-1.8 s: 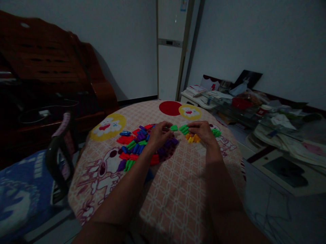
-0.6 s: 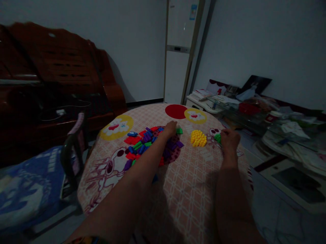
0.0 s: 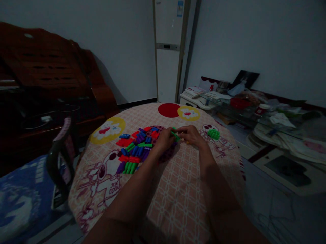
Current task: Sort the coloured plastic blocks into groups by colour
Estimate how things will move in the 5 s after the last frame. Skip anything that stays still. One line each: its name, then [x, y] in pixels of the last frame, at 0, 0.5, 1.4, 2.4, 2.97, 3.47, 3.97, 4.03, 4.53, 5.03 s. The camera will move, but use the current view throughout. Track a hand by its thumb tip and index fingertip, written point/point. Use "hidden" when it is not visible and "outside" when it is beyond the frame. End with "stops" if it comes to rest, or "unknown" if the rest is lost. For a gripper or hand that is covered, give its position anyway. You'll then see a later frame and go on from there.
green plastic block: [176, 136] [186, 138] [210, 135] hidden hidden hidden hidden hidden hidden hidden
green plastic block: [174, 129] [174, 129] [174, 129] [177, 131] [211, 131] [218, 137] hidden hidden hidden hidden
left hand: [173, 137]/[176, 132] [176, 134]/[178, 127] [164, 131]/[168, 127] [178, 137]/[179, 129] [178, 135]/[179, 127] [163, 128]/[162, 123] [158, 139]/[163, 135] [158, 141]/[164, 136] [143, 133]/[145, 130] [142, 148]/[143, 145]
right hand: [180, 136]/[176, 133] [189, 135]/[188, 134] [211, 130]/[212, 129] [178, 135]/[176, 132] [214, 129]/[212, 125] [225, 138]/[223, 135] [215, 125]/[212, 124] [210, 124]/[208, 124] [200, 125]/[198, 125] [200, 125]/[199, 125]

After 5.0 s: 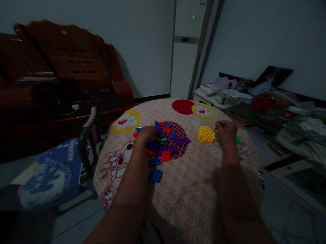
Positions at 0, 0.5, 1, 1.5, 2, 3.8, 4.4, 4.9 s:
green plastic block: hidden [178, 125] [221, 126] [227, 135] [220, 137] stops
green plastic block: [162, 140] [162, 140] [162, 140] [162, 140] [162, 140] [162, 140] [162, 140] [170, 136]
green plastic block: [146, 140] [146, 140] [146, 140] [146, 140] [140, 144] [238, 140] hidden hidden
left hand: [156, 141]/[157, 139] [179, 127]/[178, 124] [183, 124]/[182, 120] [161, 122]/[160, 120] [147, 140]/[149, 137] [180, 124]/[178, 123] [152, 134]/[154, 133] [169, 141]/[171, 138]
right hand: [217, 124]/[215, 124] [188, 130]/[187, 128] [221, 125]/[223, 125] [238, 139]/[233, 135] [237, 129]/[236, 126] [246, 140]/[243, 139] [197, 126]/[195, 124] [180, 134]/[178, 132]

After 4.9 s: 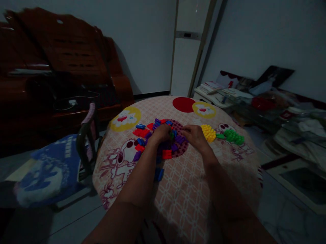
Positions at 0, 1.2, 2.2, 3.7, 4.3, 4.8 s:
green plastic block: [172, 134] [233, 139] hidden hidden hidden hidden
green plastic block: [146, 157] [146, 157] [146, 157] [146, 157] [144, 155] [210, 126]
left hand: [170, 139]/[171, 136] [185, 126]/[186, 122] [184, 124]/[185, 121] [124, 98]/[123, 98] [117, 97]/[117, 96] [119, 98]/[119, 95]
right hand: [182, 132]/[180, 131] [240, 141]/[235, 140] [217, 136]/[217, 134] [164, 144]/[160, 143] [147, 157]/[147, 158] [207, 126]/[204, 128]

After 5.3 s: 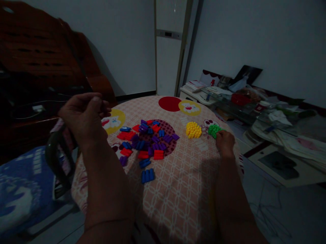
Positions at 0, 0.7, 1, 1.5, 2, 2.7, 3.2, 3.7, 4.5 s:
purple plastic block: hidden hidden hidden hidden [165, 145] [193, 139] [195, 142] [195, 142] [195, 145]
left hand: [99, 100]/[100, 95] [97, 98]/[97, 94] [58, 84]/[66, 85] [140, 137]/[142, 134] [136, 144]/[137, 138] [139, 143]/[140, 138] unknown
right hand: [218, 134]/[216, 135] [209, 132]/[207, 131] [193, 135]/[192, 132] [181, 148]/[179, 146] [166, 148]/[162, 143] [192, 142]/[191, 137] [195, 144]/[195, 141] [192, 140]/[191, 137] [175, 145]/[170, 139]

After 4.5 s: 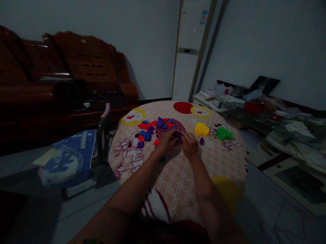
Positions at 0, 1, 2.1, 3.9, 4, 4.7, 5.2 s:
purple plastic block: [178, 136] [207, 141] hidden [206, 140] stops
purple plastic block: hidden hidden [168, 135] [206, 144] stops
purple plastic block: hidden hidden hidden [179, 134] [181, 134] [194, 137] [214, 139]
left hand: [176, 139]/[180, 134] [168, 133]/[170, 130] [168, 136]/[170, 133] [174, 133]/[178, 130] unknown
right hand: [184, 136]/[180, 132] [208, 142]/[208, 142] [199, 136]/[196, 134] [215, 138]/[212, 140] [216, 138]/[214, 139] [202, 137]/[202, 137] [217, 137]/[217, 139]

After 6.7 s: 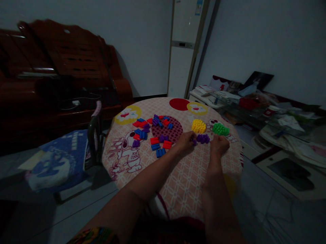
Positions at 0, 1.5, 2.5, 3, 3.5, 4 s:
purple plastic block: [164, 138] [164, 138] [184, 133] [190, 133] [208, 141] [206, 141]
left hand: [192, 144]/[196, 140] [189, 139]/[191, 134] [184, 131]/[184, 129] [186, 132]/[188, 128] [175, 139]/[176, 136] [176, 142]/[178, 137]
right hand: [216, 136]/[213, 138] [213, 135]/[209, 137] [183, 135]/[182, 130] [194, 133]/[195, 131] [210, 140]/[210, 140] [212, 137]/[210, 138]

